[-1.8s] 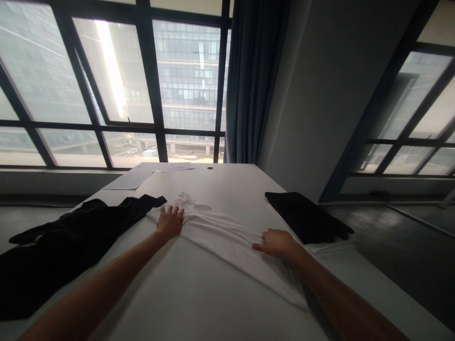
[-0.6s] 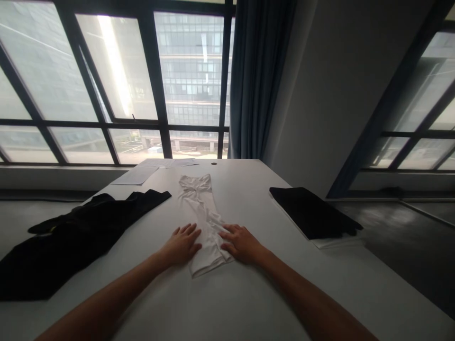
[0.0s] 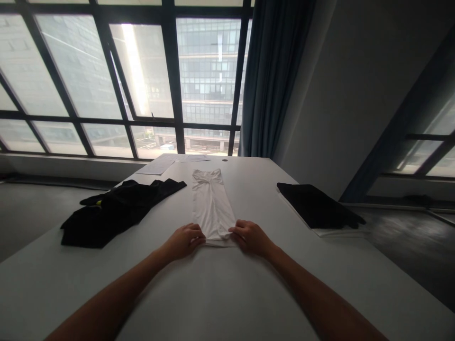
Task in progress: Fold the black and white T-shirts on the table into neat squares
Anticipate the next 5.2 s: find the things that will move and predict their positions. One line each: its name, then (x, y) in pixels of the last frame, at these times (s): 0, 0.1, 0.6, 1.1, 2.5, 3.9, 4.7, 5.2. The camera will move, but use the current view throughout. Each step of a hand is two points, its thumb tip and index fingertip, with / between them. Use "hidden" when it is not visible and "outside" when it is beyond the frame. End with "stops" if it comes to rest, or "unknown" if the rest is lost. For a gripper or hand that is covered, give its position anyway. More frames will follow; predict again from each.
white T-shirt: (213, 207) (212, 208) (209, 208) (210, 210) (211, 218) (212, 224) (213, 205) (213, 205)
left hand: (205, 239)/(205, 244) (203, 235)/(203, 240) (195, 243)/(191, 245) (208, 251)/(213, 248) (204, 251)/(206, 245) (191, 236)/(203, 237) (199, 213)/(200, 216) (195, 221)/(197, 221)
right hand: (231, 235)/(229, 234) (232, 233)/(228, 232) (227, 241)/(226, 241) (225, 256)/(218, 238) (233, 238)/(227, 239) (243, 238)/(228, 234) unknown

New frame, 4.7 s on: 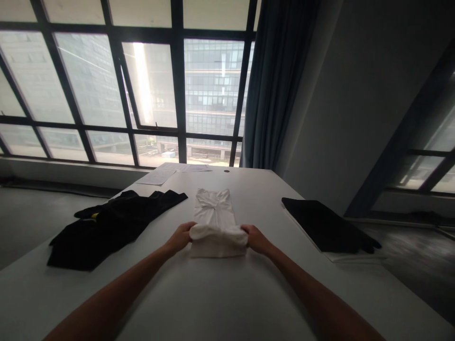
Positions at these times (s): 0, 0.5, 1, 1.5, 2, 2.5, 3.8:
white T-shirt: (216, 224) (217, 222) (216, 221) (217, 229) (221, 227) (220, 232) (226, 239)
left hand: (201, 233)/(202, 236) (196, 241)/(198, 241) (199, 246)/(199, 247) (204, 235)/(204, 232) (209, 255)/(213, 235) (207, 253)/(211, 230) (206, 248)/(208, 253)

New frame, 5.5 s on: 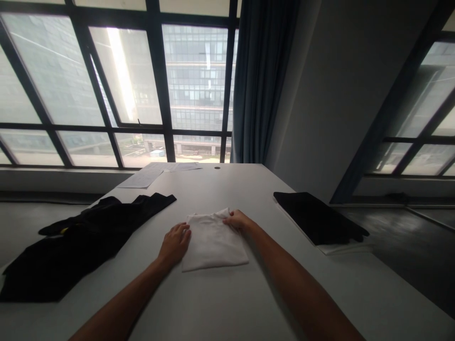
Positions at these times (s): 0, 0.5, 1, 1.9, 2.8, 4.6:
white T-shirt: (213, 242) (241, 228) (310, 193) (315, 213) stops
black Nike T-shirt: (85, 243) (85, 243) (85, 243) (122, 236) (228, 251) (216, 219)
left hand: (188, 230)/(190, 228) (191, 235)/(192, 231) (192, 237)/(192, 232) (176, 220)/(175, 222) (188, 257)/(192, 235) (156, 225)/(158, 223)
right hand: (223, 222)/(226, 221) (251, 205)/(255, 203) (326, 191)/(326, 186) (246, 223)/(240, 213) (250, 230)/(253, 226) (273, 219)/(268, 216)

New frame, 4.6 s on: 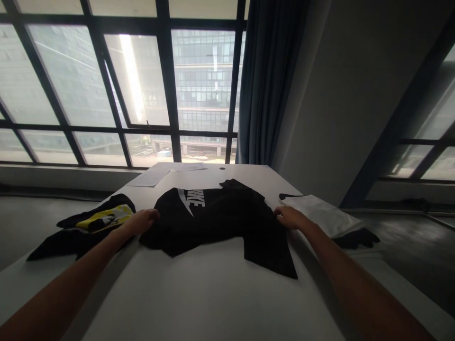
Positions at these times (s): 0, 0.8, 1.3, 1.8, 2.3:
black Nike T-shirt: (220, 218) (218, 258) (218, 261) (213, 250) (215, 241)
left hand: (162, 222)/(165, 220) (167, 240)/(170, 233) (170, 223)/(172, 217) (158, 219)/(159, 218) (157, 203)/(160, 203)
right hand: (277, 221)/(272, 218) (268, 247)/(269, 234) (254, 216)/(255, 214) (255, 212)/(250, 206) (269, 205)/(265, 202)

